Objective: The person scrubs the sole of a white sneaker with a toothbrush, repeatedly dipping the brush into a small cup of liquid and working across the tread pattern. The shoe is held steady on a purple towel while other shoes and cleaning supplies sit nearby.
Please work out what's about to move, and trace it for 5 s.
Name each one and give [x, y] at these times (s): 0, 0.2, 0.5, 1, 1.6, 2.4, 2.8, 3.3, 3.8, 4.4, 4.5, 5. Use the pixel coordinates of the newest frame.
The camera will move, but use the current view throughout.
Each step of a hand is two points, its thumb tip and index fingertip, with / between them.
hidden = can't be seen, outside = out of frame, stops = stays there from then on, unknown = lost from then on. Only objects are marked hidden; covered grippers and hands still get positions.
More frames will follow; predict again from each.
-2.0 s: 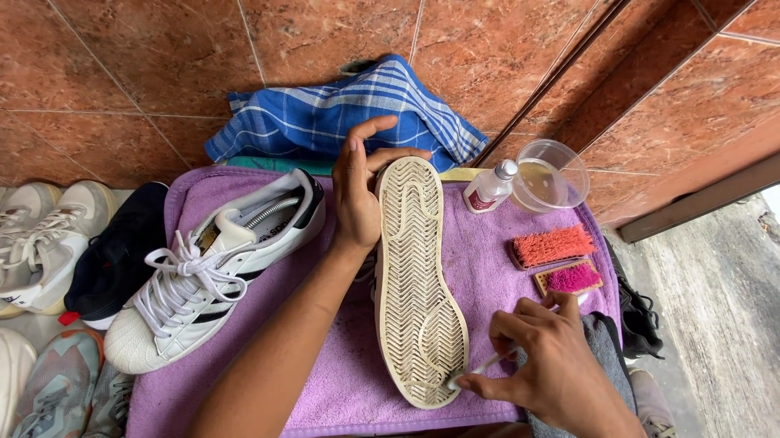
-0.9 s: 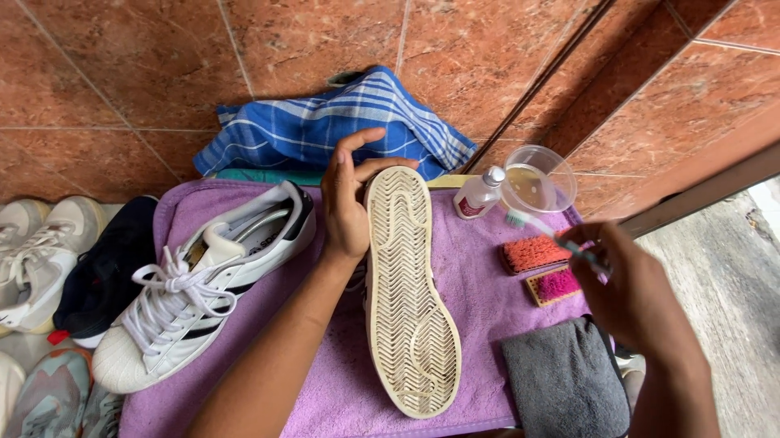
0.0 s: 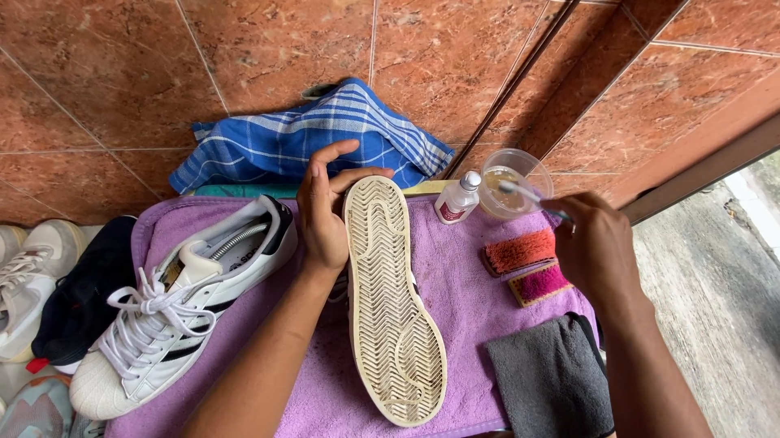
white and teal toothbrush: [539, 201] [543, 211] [540, 220] [463, 359] [466, 372] [473, 374] [486, 370] [471, 382] [468, 381] [470, 380] [470, 377] [471, 369]
right hand: [560, 221]/[540, 201] [565, 236]/[544, 211] [565, 251]/[545, 219] [483, 380]/[466, 354] [442, 385]/[460, 374] [431, 387]/[466, 381] [444, 381]/[475, 371] [442, 408]/[466, 385] [438, 407]/[464, 387] [437, 412]/[466, 387] [441, 404]/[464, 380] [441, 394]/[471, 377]

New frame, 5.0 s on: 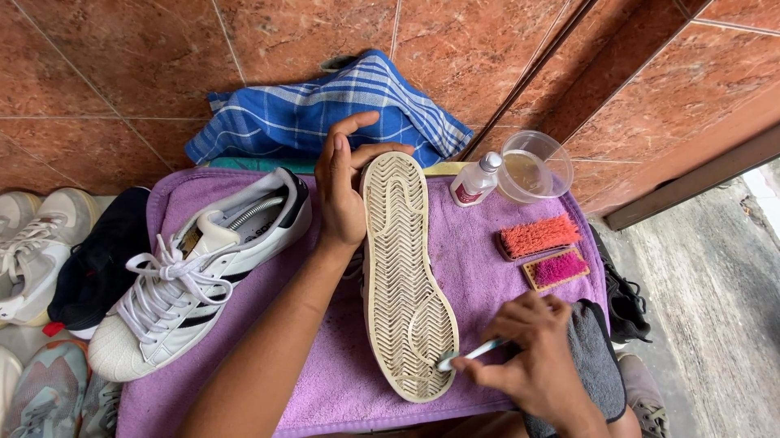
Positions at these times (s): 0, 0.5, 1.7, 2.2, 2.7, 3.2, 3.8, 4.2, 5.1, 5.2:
white and teal toothbrush: [483, 349] [487, 339] [490, 318] [480, 323] [474, 321] [473, 315] [468, 313] [483, 297] [481, 300] [461, 323]
right hand: [453, 373]/[482, 358] [460, 360]/[485, 349] [460, 333]/[491, 327] [456, 342]/[476, 330] [442, 344]/[464, 328] [444, 333]/[466, 325] [435, 331]/[467, 320] [451, 311]/[481, 300] [445, 314]/[481, 303] [430, 347]/[458, 330]

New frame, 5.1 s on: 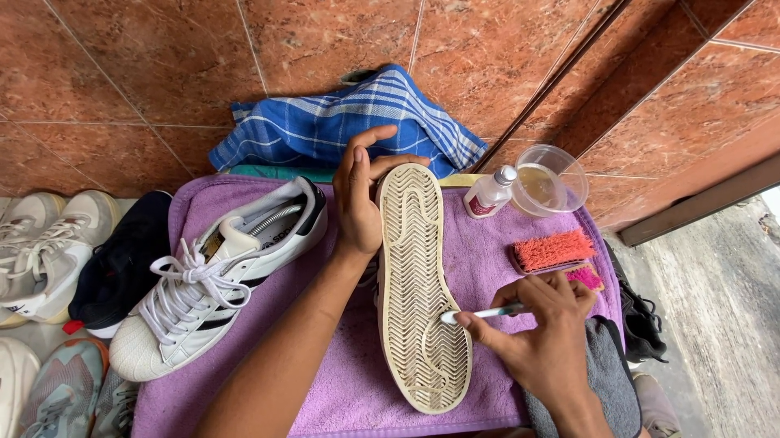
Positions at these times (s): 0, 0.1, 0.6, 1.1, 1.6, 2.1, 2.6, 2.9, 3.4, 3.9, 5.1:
white and teal toothbrush: [495, 313] [474, 335] [483, 343] [490, 336] [478, 353] [480, 346] [491, 340] [490, 348] [490, 371] [509, 353] [490, 360]
right hand: [459, 326]/[494, 316] [442, 358]/[471, 342] [449, 362]/[489, 357] [456, 354]/[506, 336] [438, 378]/[487, 346] [441, 365]/[493, 343] [458, 356]/[514, 338] [457, 368]/[512, 347] [455, 397]/[508, 364] [480, 372]/[535, 351] [457, 385]/[512, 354]

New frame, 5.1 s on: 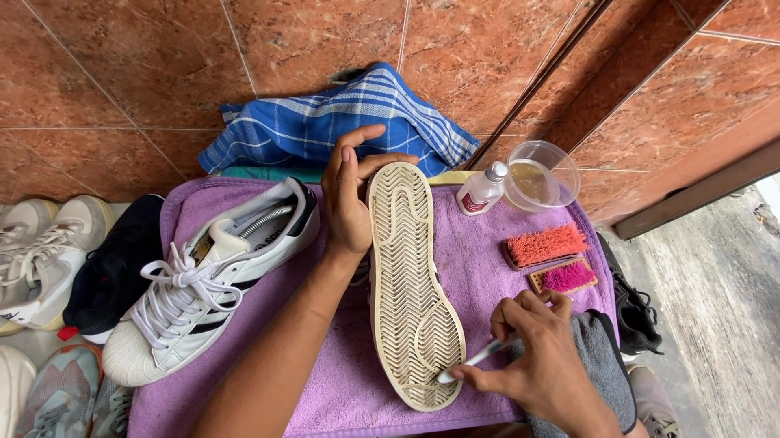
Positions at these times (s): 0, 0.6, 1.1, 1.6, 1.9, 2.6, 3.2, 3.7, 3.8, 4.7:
white and teal toothbrush: [483, 355] [489, 363] [490, 367] [496, 355] [501, 340] [496, 324] [480, 320] [458, 273] [438, 286] [449, 181]
right hand: [450, 382]/[505, 350] [458, 388]/[506, 358] [465, 393]/[514, 364] [467, 377]/[518, 352] [468, 364]/[519, 341] [466, 347]/[516, 321] [454, 341]/[491, 312] [424, 296]/[471, 270] [404, 315]/[443, 279] [410, 192]/[455, 177]

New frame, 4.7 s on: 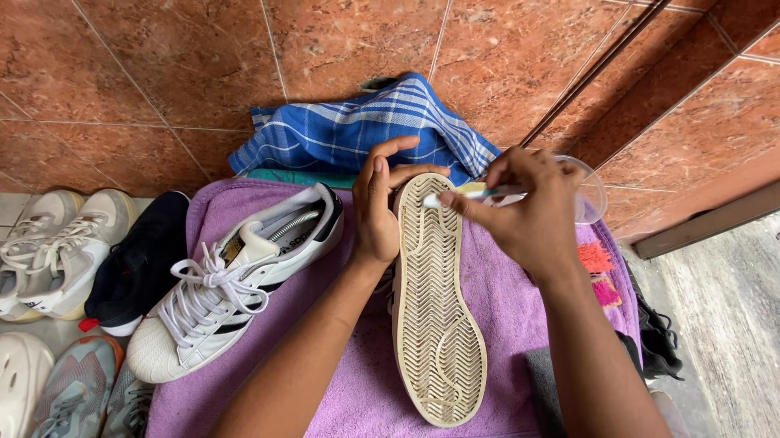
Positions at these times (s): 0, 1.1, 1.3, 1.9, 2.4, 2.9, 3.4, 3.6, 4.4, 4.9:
white and teal toothbrush: [480, 195] [499, 217] [490, 236] [488, 247] [475, 243] [478, 241] [463, 288] [456, 310] [463, 326] [475, 368]
right hand: [440, 204]/[485, 191] [464, 231]/[507, 217] [457, 251]/[498, 235] [457, 268]/[496, 247] [435, 265]/[492, 231] [442, 258]/[506, 232] [429, 315]/[490, 279] [415, 343]/[469, 303] [420, 358]/[483, 317] [438, 399]/[492, 360]

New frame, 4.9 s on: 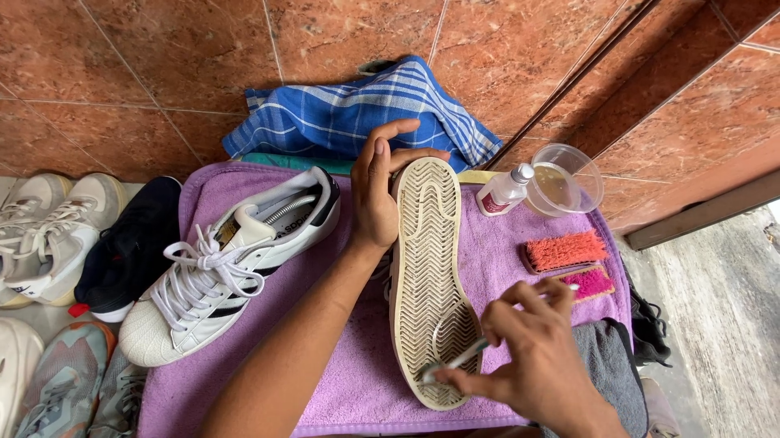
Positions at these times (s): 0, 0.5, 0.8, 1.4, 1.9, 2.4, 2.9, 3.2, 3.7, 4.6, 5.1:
white and teal toothbrush: [472, 352] [475, 360] [486, 356] [480, 344] [477, 326] [488, 347] [491, 345] [489, 349] [495, 348] [491, 365] [510, 366]
right hand: [434, 382]/[489, 344] [434, 382]/[494, 358] [453, 382]/[511, 355] [443, 369]/[502, 343] [444, 347]/[502, 326] [452, 374]/[513, 350] [458, 368]/[512, 348] [457, 374]/[506, 356] [463, 371]/[519, 350] [456, 390]/[506, 368] [478, 387]/[534, 369]

